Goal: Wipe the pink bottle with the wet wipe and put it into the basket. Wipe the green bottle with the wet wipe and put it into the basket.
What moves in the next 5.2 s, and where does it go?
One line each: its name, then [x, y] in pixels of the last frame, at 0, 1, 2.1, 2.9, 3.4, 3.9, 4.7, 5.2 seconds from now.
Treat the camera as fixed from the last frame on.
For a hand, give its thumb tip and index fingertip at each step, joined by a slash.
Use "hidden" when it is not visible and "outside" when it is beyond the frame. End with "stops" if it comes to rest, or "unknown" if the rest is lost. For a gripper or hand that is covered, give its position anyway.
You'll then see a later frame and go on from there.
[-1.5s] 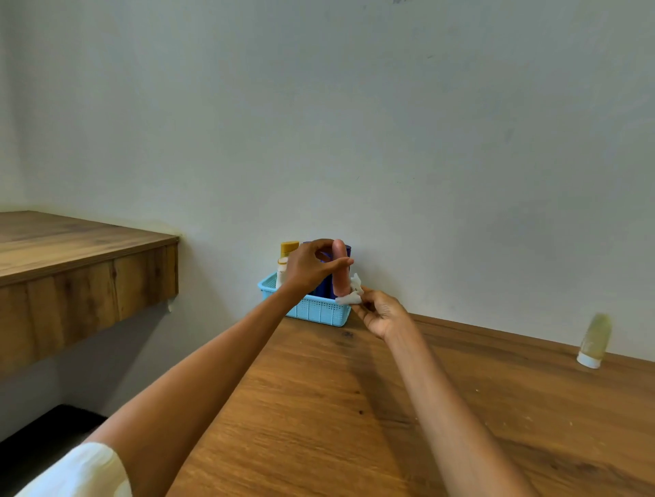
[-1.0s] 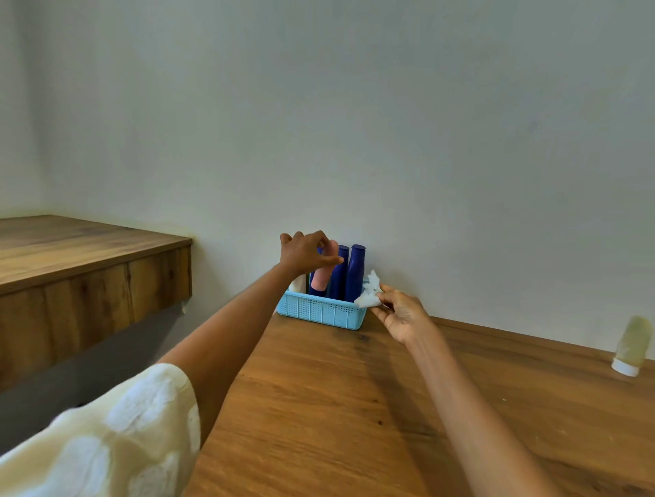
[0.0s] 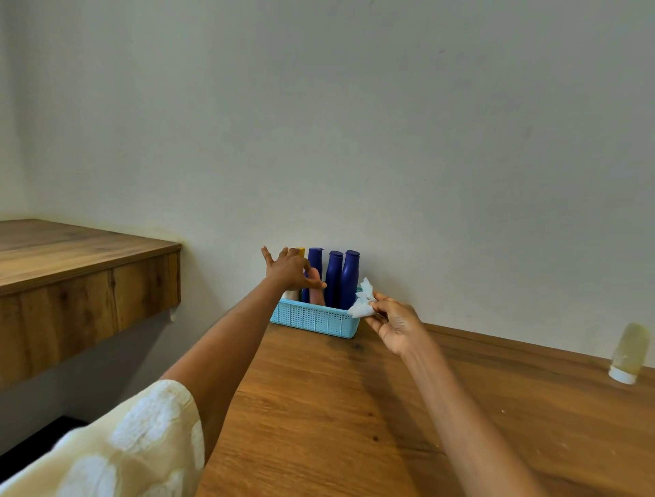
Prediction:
green bottle with white cap: [628, 354] [628, 354] [633, 351] [517, 258] [427, 215] [427, 215] [439, 222] [436, 224]
crumpled white wet wipe: [362, 300] [414, 290] outside [548, 279] [455, 246] [453, 257] [459, 245] [452, 244]
left hand: [323, 283]/[306, 272] [378, 278]/[369, 258] [642, 380]/[593, 335] [512, 285]/[508, 285] [426, 245]/[430, 240] [425, 243]/[419, 237] [435, 249]/[425, 240] [432, 251]/[417, 239]
right hand: [366, 307]/[366, 294] [416, 296]/[417, 279] outside [564, 278]/[564, 267] [458, 239]/[462, 228] [447, 243]/[450, 243] [460, 233]/[463, 224] [448, 237]/[447, 227]

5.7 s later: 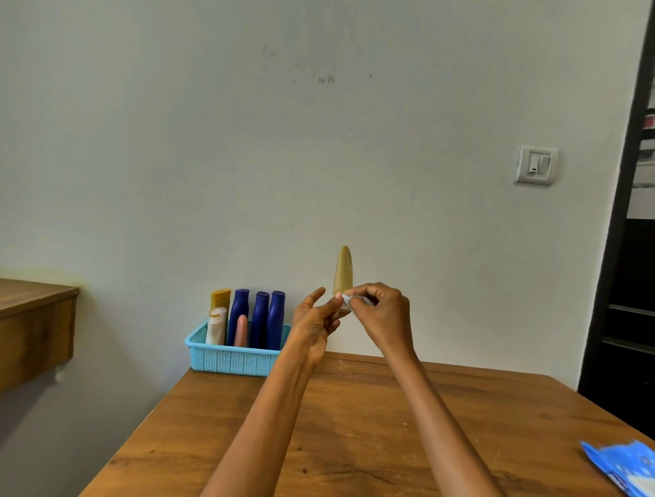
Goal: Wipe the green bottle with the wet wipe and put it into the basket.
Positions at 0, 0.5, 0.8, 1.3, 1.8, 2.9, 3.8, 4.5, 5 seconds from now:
crumpled white wet wipe: [349, 300] [359, 267] [349, 269] [351, 250] [363, 252] [377, 254] [354, 273] [352, 271] [366, 269]
left hand: [343, 296]/[330, 287] [345, 292]/[334, 285] [345, 291]/[333, 281] [345, 289]/[348, 288] [343, 290]/[350, 292] [346, 296]/[351, 295] [349, 301]/[341, 295] [349, 300]/[344, 294] [340, 299]/[343, 300]
right hand: [349, 293]/[349, 290] [361, 261]/[357, 257] [353, 270]/[346, 256] [362, 256]/[352, 240] [372, 253]/[369, 234] [391, 254]/[385, 240] [365, 277]/[353, 260] [362, 288]/[351, 263] [377, 283]/[367, 259]

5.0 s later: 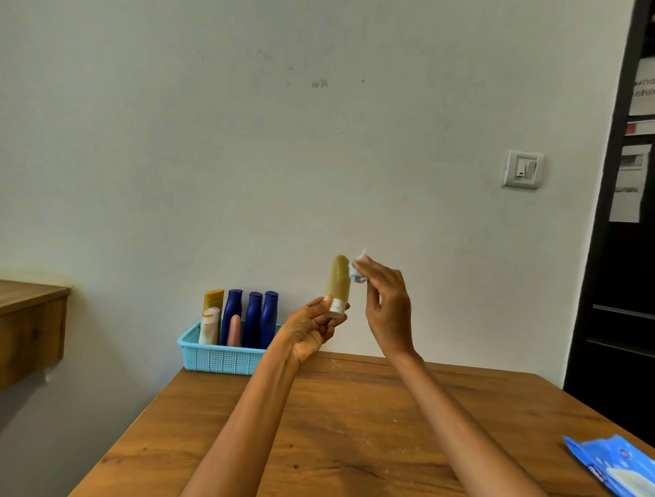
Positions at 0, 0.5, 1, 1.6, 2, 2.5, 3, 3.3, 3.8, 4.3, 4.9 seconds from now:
green bottle with white cap: [338, 284] [352, 284] [338, 284] [339, 282] [346, 280] [363, 273] [352, 278] [344, 279] [352, 282] [356, 284] [359, 287]
crumpled white wet wipe: [357, 270] [354, 262] [353, 294] [352, 320] [366, 305] [382, 292] [382, 286] [360, 302] [369, 287] [373, 280] [367, 266]
left hand: [332, 299]/[335, 300] [346, 302]/[344, 298] [338, 302]/[333, 299] [345, 305]/[323, 287] [353, 305]/[327, 282] [356, 298]/[354, 285] [362, 303]/[353, 289] [353, 301]/[348, 288] [353, 306]/[350, 291] [353, 306]/[343, 291] [355, 306]/[342, 290]
right hand: [368, 284]/[358, 260] [368, 270]/[352, 252] [358, 297]/[352, 282] [348, 300]/[342, 309] [366, 291]/[360, 297] [374, 282]/[367, 282] [382, 285]/[383, 273] [373, 295]/[366, 289] [373, 289]/[371, 276] [377, 286]/[374, 273] [374, 270]/[371, 256]

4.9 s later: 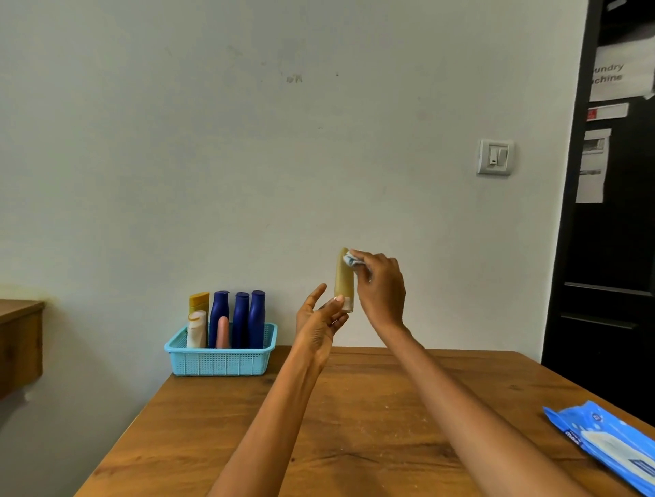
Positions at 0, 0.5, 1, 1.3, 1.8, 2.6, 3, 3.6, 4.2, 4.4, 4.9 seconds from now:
green bottle with white cap: [345, 280] [340, 284] [330, 278] [334, 285] [343, 282] [338, 281] [335, 280] [325, 280] [331, 285] stops
crumpled white wet wipe: [351, 259] [352, 247] [336, 295] [332, 272] [344, 253] [355, 286] [352, 285] [340, 294] [346, 323] [352, 325] [344, 273]
left hand: [342, 299]/[329, 284] [338, 299]/[322, 290] [330, 299]/[316, 291] [333, 299]/[320, 292] [339, 299]/[326, 289] [334, 300]/[321, 291] [331, 298]/[322, 294] [329, 301]/[317, 295] [342, 307]/[308, 281] [342, 307]/[307, 280] [346, 305]/[313, 281]
right hand: [358, 263]/[354, 249] [360, 253]/[353, 239] [348, 294]/[337, 287] [339, 286]/[327, 270] [350, 265]/[338, 245] [357, 282]/[346, 291] [356, 279]/[351, 275] [343, 299]/[336, 286] [340, 302]/[333, 318] [352, 304]/[351, 317] [343, 296]/[339, 272]

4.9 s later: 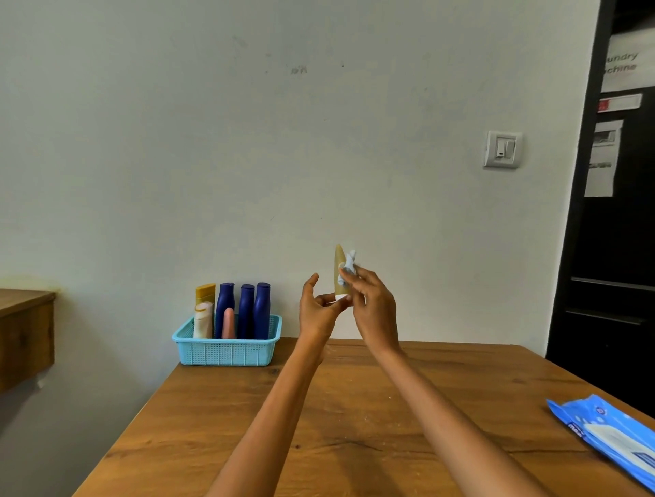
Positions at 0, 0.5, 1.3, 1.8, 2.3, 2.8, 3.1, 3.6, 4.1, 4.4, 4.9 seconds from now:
green bottle with white cap: [340, 276] [352, 290] [337, 287] [329, 287] [313, 284] [295, 285] [300, 285] [291, 294] [273, 297] [259, 304] [252, 324]
crumpled white wet wipe: [349, 265] [356, 264] [340, 330] [341, 321] [328, 331] [301, 333] [305, 332] [302, 335] [299, 330] [290, 314] [284, 321]
left hand: [350, 297]/[317, 273] [359, 312]/[331, 282] [343, 310]/[315, 284] [336, 309]/[309, 288] [326, 309]/[300, 290] [304, 313]/[281, 293] [303, 307]/[280, 287] [287, 282]/[271, 261] [274, 288]/[265, 269] [264, 295]/[258, 279] [258, 317]/[254, 299]
right hand: [348, 287]/[344, 264] [366, 266]/[357, 257] [342, 326]/[332, 325] [347, 327]/[341, 320] [335, 307]/[325, 322] [312, 309]/[293, 318] [312, 309]/[291, 316] [309, 312]/[298, 321] [298, 317]/[298, 321] [287, 301]/[289, 304] [282, 310]/[285, 312]

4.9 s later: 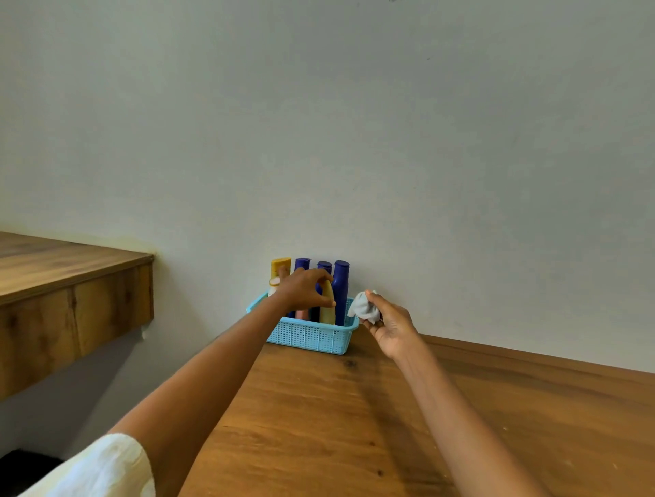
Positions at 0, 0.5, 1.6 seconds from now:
crumpled white wet wipe: [363, 307] [362, 308] outside
left hand: [334, 299]/[330, 278] [336, 307]/[326, 268] outside
right hand: [363, 294]/[365, 297] [360, 294]/[362, 297] outside

